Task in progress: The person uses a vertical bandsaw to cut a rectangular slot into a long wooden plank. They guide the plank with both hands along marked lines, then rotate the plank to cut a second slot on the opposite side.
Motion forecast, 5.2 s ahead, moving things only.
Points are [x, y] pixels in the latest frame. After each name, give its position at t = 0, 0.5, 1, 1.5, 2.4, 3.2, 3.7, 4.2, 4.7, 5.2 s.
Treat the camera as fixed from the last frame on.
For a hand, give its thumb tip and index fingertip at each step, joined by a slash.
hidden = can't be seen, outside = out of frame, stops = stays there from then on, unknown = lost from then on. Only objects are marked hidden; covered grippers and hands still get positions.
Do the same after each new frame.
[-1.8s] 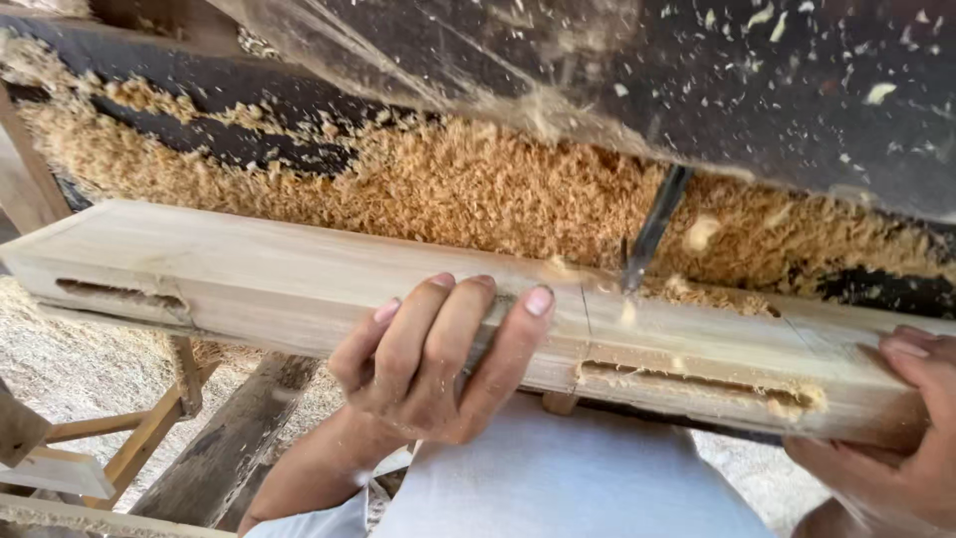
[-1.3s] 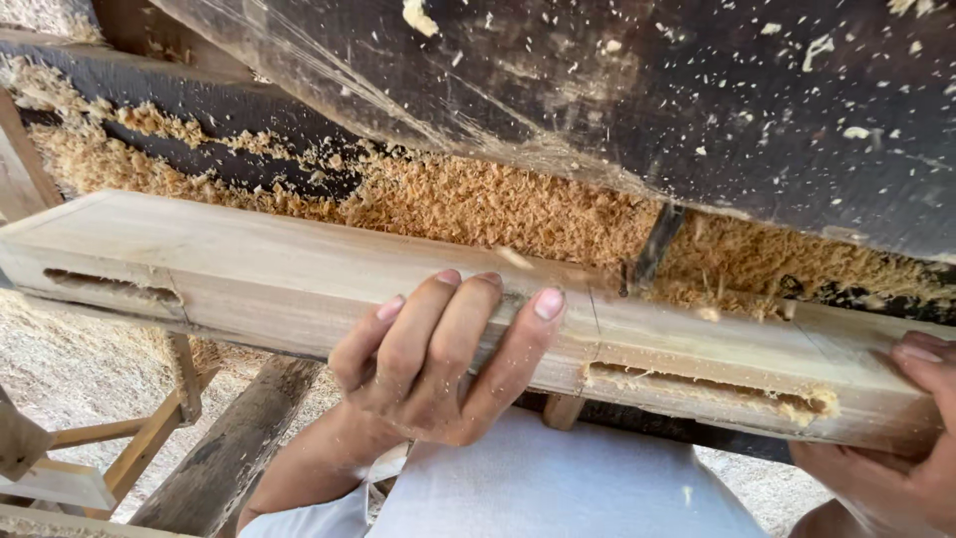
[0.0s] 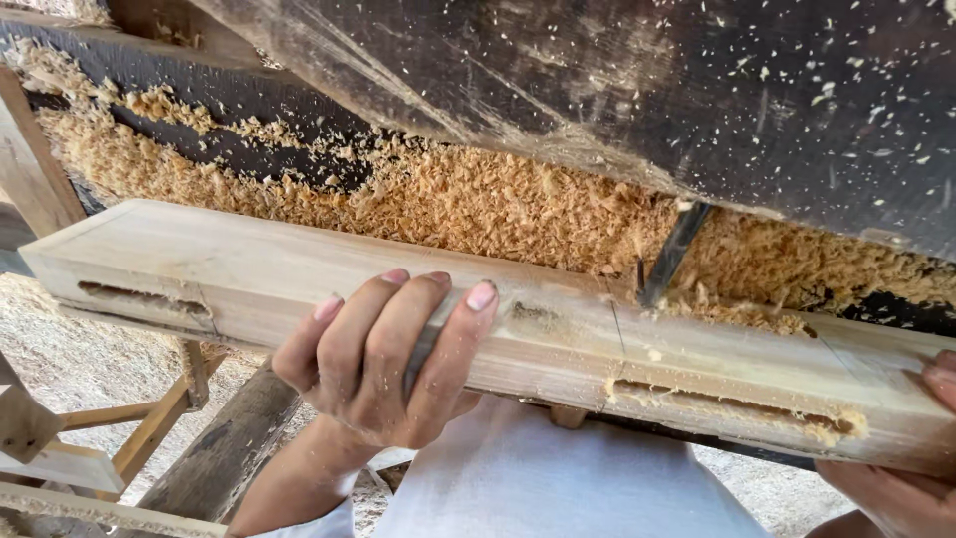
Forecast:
long pale wooden plank with slots: [553, 332] [549, 303] [555, 345] [558, 341] [565, 320] [567, 352] [574, 347] [580, 328] [564, 304] [560, 317]
left hand: [484, 328]/[479, 291] [512, 318]/[471, 279] [493, 337]/[489, 317] [491, 348]/[492, 306] [485, 299]/[495, 280] [506, 339]/[504, 329] [512, 332]/[512, 318] [518, 317]/[515, 297] [510, 302]/[504, 277] [492, 303]/[485, 274]
right hand: [833, 431]/[888, 383] [825, 417]/[886, 370] [814, 426]/[873, 379] [817, 425]/[877, 376] [823, 412]/[894, 362] [830, 407]/[911, 355] [836, 411]/[920, 355] [836, 409]/[926, 353] [850, 360]/[916, 321] [805, 379]/[890, 352]

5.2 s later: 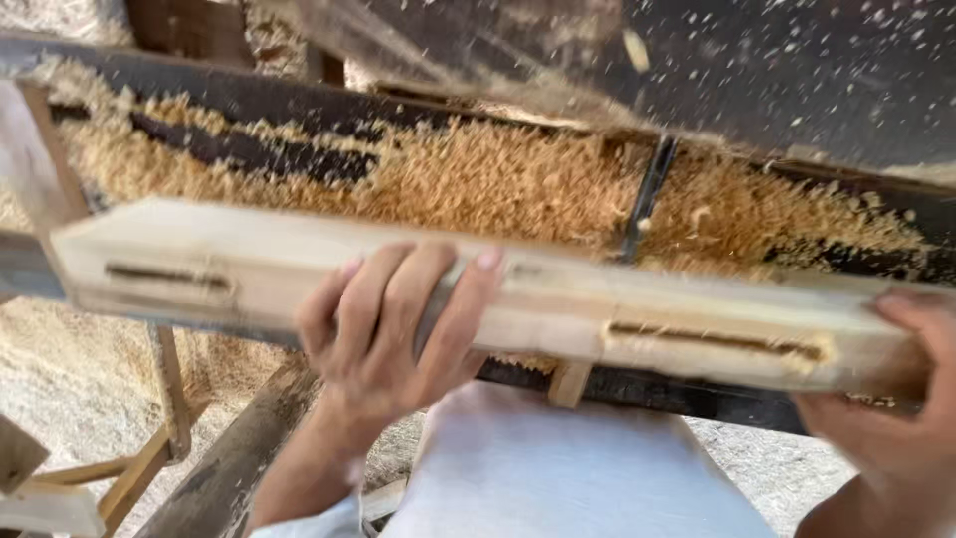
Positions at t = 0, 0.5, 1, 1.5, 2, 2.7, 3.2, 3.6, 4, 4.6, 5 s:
long pale wooden plank with slots: [550, 305] [527, 294] [513, 318] [499, 286] [492, 302] [482, 275] [476, 304] [482, 299] [474, 302] [560, 295] [508, 290]
left hand: [486, 285]/[479, 254] [472, 284]/[448, 257] [458, 280]/[432, 252] [441, 288]/[402, 260] [418, 288]/[377, 262] [394, 272]/[360, 251] [389, 277]/[343, 252] [376, 283]/[334, 259] [359, 274]/[318, 257] [475, 262]/[479, 239] [469, 273]/[440, 248]
right hand: [784, 354]/[853, 316] [769, 393]/[845, 335] [756, 385]/[832, 333] [745, 360]/[828, 319] [719, 368]/[782, 327] [717, 362]/[797, 312] [702, 350]/[776, 308] [678, 367]/[763, 309] [667, 372]/[740, 318] [784, 361]/[869, 302] [770, 363]/[853, 315]

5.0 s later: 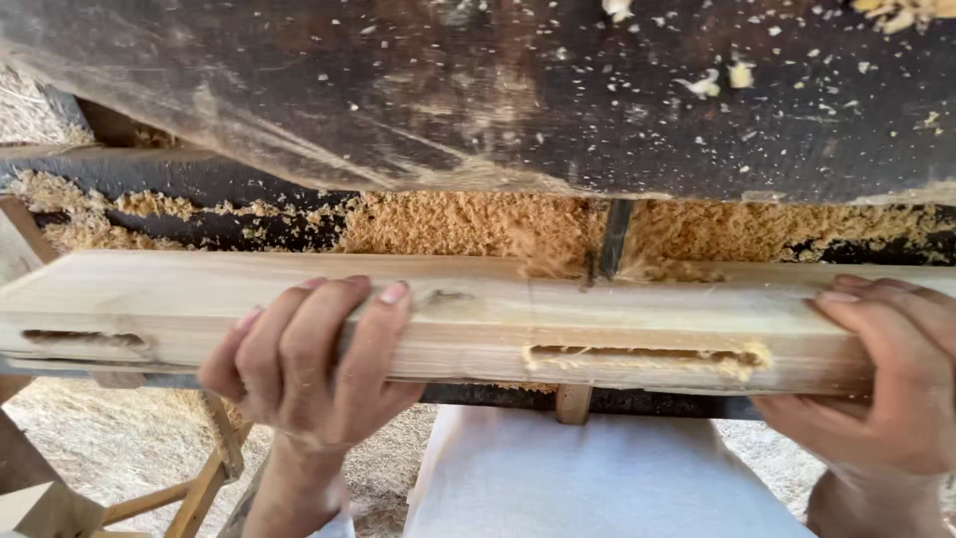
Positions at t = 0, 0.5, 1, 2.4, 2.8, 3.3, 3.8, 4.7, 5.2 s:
long pale wooden plank with slots: [493, 326] [471, 317] [494, 313] [479, 312] [538, 318] [508, 330] [473, 343] [627, 350] [558, 292]
left hand: [447, 324]/[414, 303] [386, 307]/[349, 295] [355, 319]/[300, 300] [399, 302]/[361, 278] [485, 297]/[473, 276] [444, 325]/[432, 290] [348, 332]/[314, 306] [430, 352]/[326, 310] [439, 338]/[310, 263]
right hand: [776, 358]/[855, 308] [740, 339]/[808, 296] [680, 344]/[734, 299] [760, 340]/[828, 300] [798, 358]/[887, 296] [781, 384]/[863, 324] [699, 379]/[798, 318] [646, 371]/[760, 317] [653, 331]/[786, 271]

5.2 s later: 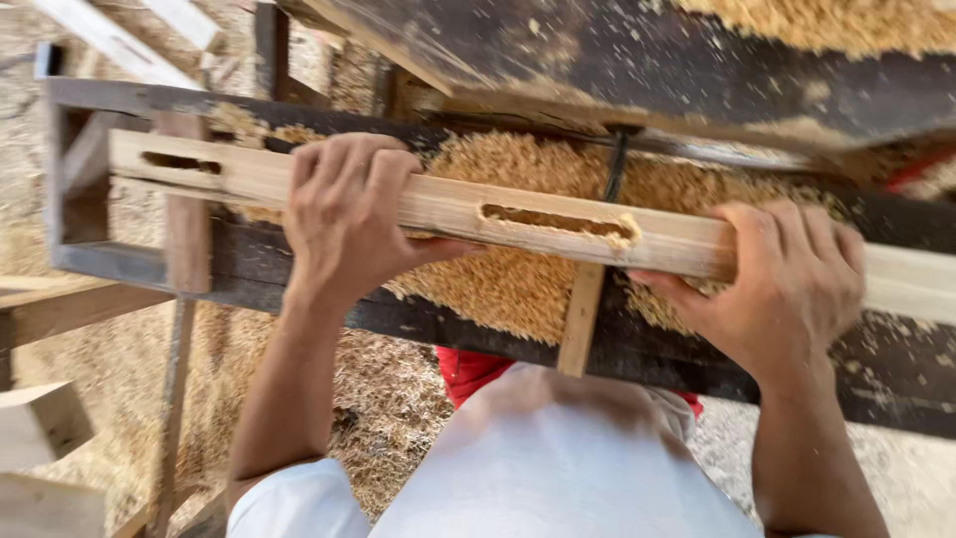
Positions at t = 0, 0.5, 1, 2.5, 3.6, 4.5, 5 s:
long pale wooden plank with slots: [575, 232] [606, 223] [582, 211] [562, 318] [497, 243] [507, 307] [483, 294]
left hand: [482, 261]/[409, 182] [558, 264]/[488, 179] [551, 258]/[484, 156] [436, 314]/[399, 301] [678, 361]/[663, 258] [461, 358]/[423, 262] [510, 331]/[473, 249]
right hand: [641, 282]/[730, 236] [724, 289]/[811, 225] [718, 268]/[807, 204] unknown

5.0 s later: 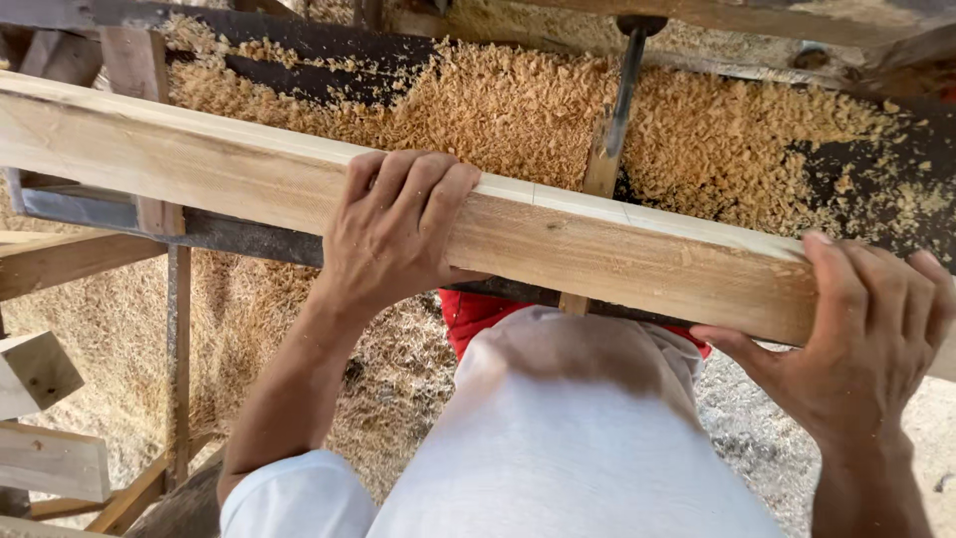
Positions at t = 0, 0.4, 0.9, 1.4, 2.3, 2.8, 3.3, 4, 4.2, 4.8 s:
long pale wooden plank with slots: [485, 227] [492, 242] [486, 233] [491, 241] [497, 198] [500, 183] [492, 228] [486, 237] [486, 234] [491, 224]
left hand: [517, 268]/[474, 172] [499, 266]/[456, 171] [449, 187]/[438, 169] [454, 184]/[436, 161] [444, 138]/[441, 125] [502, 205]/[437, 129] [453, 178]/[440, 164] [451, 168]/[437, 159] [452, 165]/[440, 158] [479, 190]/[434, 150]
right hand: [719, 323]/[825, 238] [697, 341]/[794, 258] [699, 343]/[798, 249] [712, 363]/[800, 275] [709, 301]/[812, 212] [710, 281]/[806, 180] [705, 330]/[799, 249] [735, 361]/[804, 259] [737, 354]/[811, 254] [740, 346]/[810, 238]

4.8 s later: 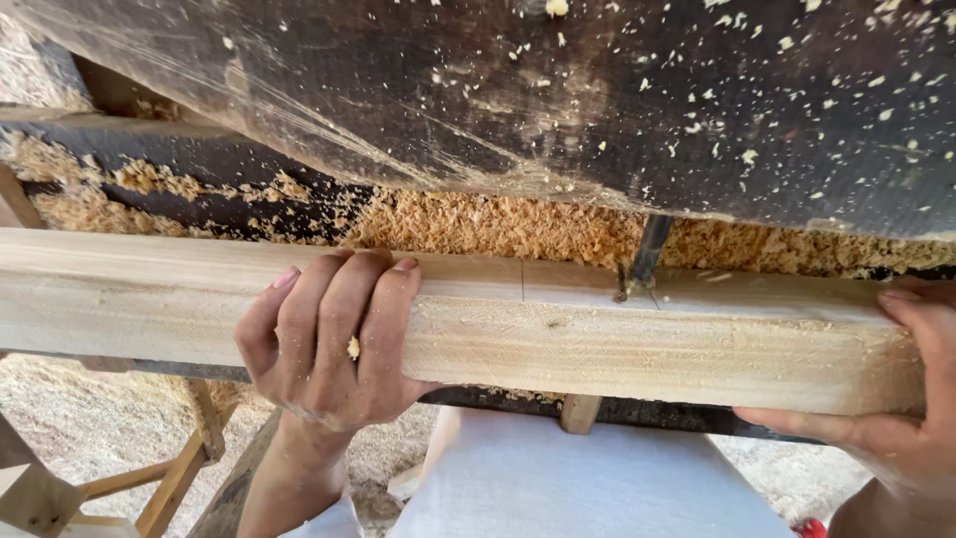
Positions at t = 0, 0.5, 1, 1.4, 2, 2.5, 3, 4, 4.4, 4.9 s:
long pale wooden plank with slots: [478, 323] [476, 355] [483, 355] [491, 347] [484, 327] [492, 358] [496, 351] [504, 349] [516, 357] [517, 344]
left hand: [458, 336]/[397, 277] [469, 358]/[418, 304] [462, 355]/[418, 309] [429, 312]/[416, 293] [497, 356]/[420, 285] [449, 320]/[435, 311] [446, 307]/[440, 300] [466, 326]/[453, 306] [454, 315]/[463, 301] [460, 300]/[461, 290]
right hand: [755, 425]/[856, 319] [740, 443]/[851, 356] [774, 460]/[848, 353] [779, 441]/[848, 334] [788, 419]/[882, 318] [798, 446]/[879, 346] [798, 441]/[818, 362] [792, 431]/[897, 342] unknown

